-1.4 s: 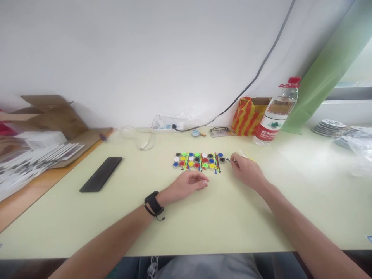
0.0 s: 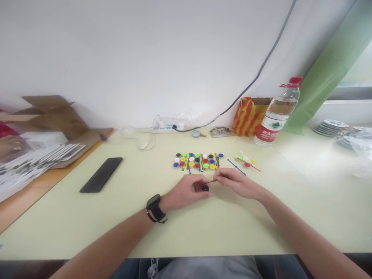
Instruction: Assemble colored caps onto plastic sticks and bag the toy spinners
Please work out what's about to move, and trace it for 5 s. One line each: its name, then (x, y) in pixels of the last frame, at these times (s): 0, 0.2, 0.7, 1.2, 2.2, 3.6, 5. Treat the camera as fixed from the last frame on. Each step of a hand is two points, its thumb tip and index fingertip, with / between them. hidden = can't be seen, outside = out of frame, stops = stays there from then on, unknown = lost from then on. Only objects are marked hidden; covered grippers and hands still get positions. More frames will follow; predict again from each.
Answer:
black plastic arrow stick: (212, 181) (210, 179) (200, 176) (201, 177) (199, 177) (204, 174) (207, 176)
black round cap: (205, 188) (204, 185) (203, 177) (204, 179) (201, 176) (203, 176) (206, 177)
left hand: (213, 195)/(209, 191) (212, 193)/(210, 186) (210, 184)/(211, 179) (210, 184)/(212, 179) (206, 180)/(205, 175) (204, 175)/(203, 174) (207, 177)/(206, 172)
right hand: (219, 179)/(217, 185) (217, 179)/(213, 182) (209, 183)/(210, 183) (207, 183)/(210, 186) (209, 176)/(209, 178) (209, 179)/(205, 173) (210, 176)/(209, 174)

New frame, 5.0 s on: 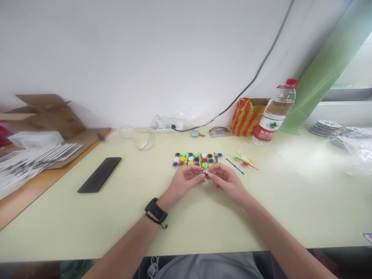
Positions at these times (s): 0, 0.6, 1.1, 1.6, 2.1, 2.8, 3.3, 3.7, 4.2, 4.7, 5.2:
black plastic arrow stick: (206, 175) (205, 172) (204, 171) (205, 177) (205, 173) (205, 173) (206, 178) (205, 175) (204, 171) (209, 176) (237, 161)
black round cap: (206, 176) (203, 172) (203, 171) (203, 172) (204, 173) (203, 172) (203, 172) (203, 172) (202, 173) (206, 175) (240, 163)
blue plastic arrow stick: (235, 166) (235, 166) (235, 166) (235, 166) (235, 166) (235, 166) (235, 166) (235, 166) (232, 166) (216, 173) (237, 159)
right hand: (210, 175)/(209, 173) (218, 168)/(222, 188) (211, 174)/(207, 168) (216, 168)/(223, 190) (211, 174)/(209, 170) (213, 169)/(216, 160) (214, 170)/(213, 181) (217, 169)/(217, 170) (237, 168)/(234, 170) (210, 174)/(214, 181) (234, 164)/(237, 169)

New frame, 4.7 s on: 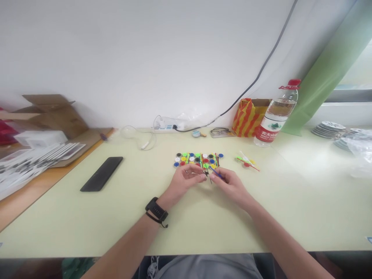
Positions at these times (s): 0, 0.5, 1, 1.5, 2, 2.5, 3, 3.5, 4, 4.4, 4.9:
black plastic arrow stick: (209, 176) (238, 161) (240, 165) (239, 164) stops
black round cap: (207, 175) (241, 163) (241, 165) (240, 165) stops
blue plastic arrow stick: (217, 174) (238, 160) (234, 157) (227, 162) (229, 162) (216, 186) (207, 178) (200, 178) (199, 180) (200, 181) (204, 180)
blue round cap: (221, 155) (221, 155) (221, 155) (221, 155) (225, 159) (211, 189) (203, 180) stops
left hand: (206, 177)/(202, 173) (205, 174)/(203, 172) (205, 175)/(203, 173) (206, 176)/(204, 174) (208, 176)/(205, 175) (214, 192)/(212, 182) (211, 184)/(208, 181) (212, 185)/(211, 180) (210, 182)/(210, 178) (210, 183)/(208, 178) (209, 184)/(207, 182)
right hand: (211, 175)/(215, 181) (235, 164)/(237, 169) (238, 164)/(234, 160) (230, 170)/(223, 166) (231, 168)/(231, 171) (219, 176)/(231, 186) (214, 179)/(213, 181) (209, 180)/(209, 174) stops

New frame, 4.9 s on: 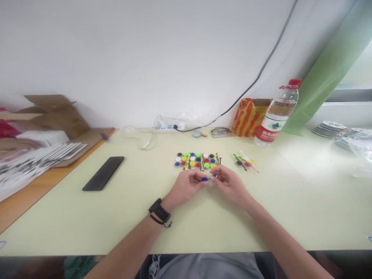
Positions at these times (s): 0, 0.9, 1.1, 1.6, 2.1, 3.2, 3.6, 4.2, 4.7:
left hand: (210, 183)/(208, 182) (206, 178)/(204, 171) (207, 178)/(204, 171) (207, 178)/(205, 172) (207, 176)/(207, 172) (207, 177)/(206, 171) (207, 176)/(206, 171) (205, 173)/(204, 169) (208, 177)/(205, 174)
right hand: (212, 178)/(210, 176) (217, 174)/(216, 158) (218, 170)/(219, 189) (219, 170)/(224, 192) (212, 177)/(211, 169) (212, 177)/(210, 171) (216, 171)/(219, 189) (221, 169)/(221, 165) (242, 166)/(235, 158)

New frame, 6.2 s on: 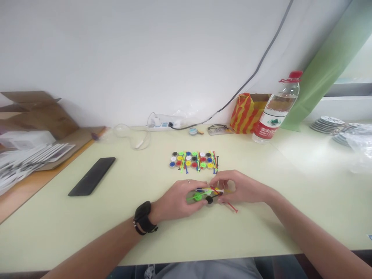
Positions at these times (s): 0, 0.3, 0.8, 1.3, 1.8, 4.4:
black plastic arrow stick: (212, 195) (210, 198) (216, 204) (206, 198) (208, 195) (209, 197)
blue plastic arrow stick: (202, 189) (202, 189) (203, 188) (199, 190) (196, 189) (194, 187)
left hand: (206, 202)/(213, 187) (210, 216)/(214, 192) (213, 214)/(211, 188) (210, 205)/(211, 189) (208, 206)/(205, 187) unknown
right hand: (219, 202)/(211, 191) (224, 209)/(210, 190) (222, 203)/(211, 194) (217, 204)/(213, 192) (215, 182)/(212, 177) (251, 171)/(244, 168)

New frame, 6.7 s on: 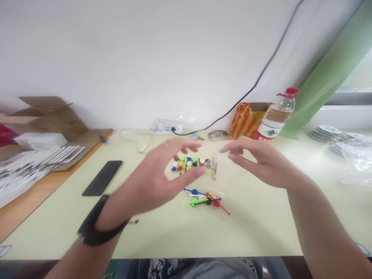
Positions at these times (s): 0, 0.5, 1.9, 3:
small clear plastic bag: (217, 164) (206, 153) (208, 145) (197, 146)
left hand: (200, 172)/(201, 154) (197, 149)/(194, 148) (186, 148)/(186, 147) (186, 145)/(190, 141)
right hand: (233, 156)/(225, 152) (210, 142)/(209, 143) (218, 145)/(215, 137) (207, 137)/(207, 138)

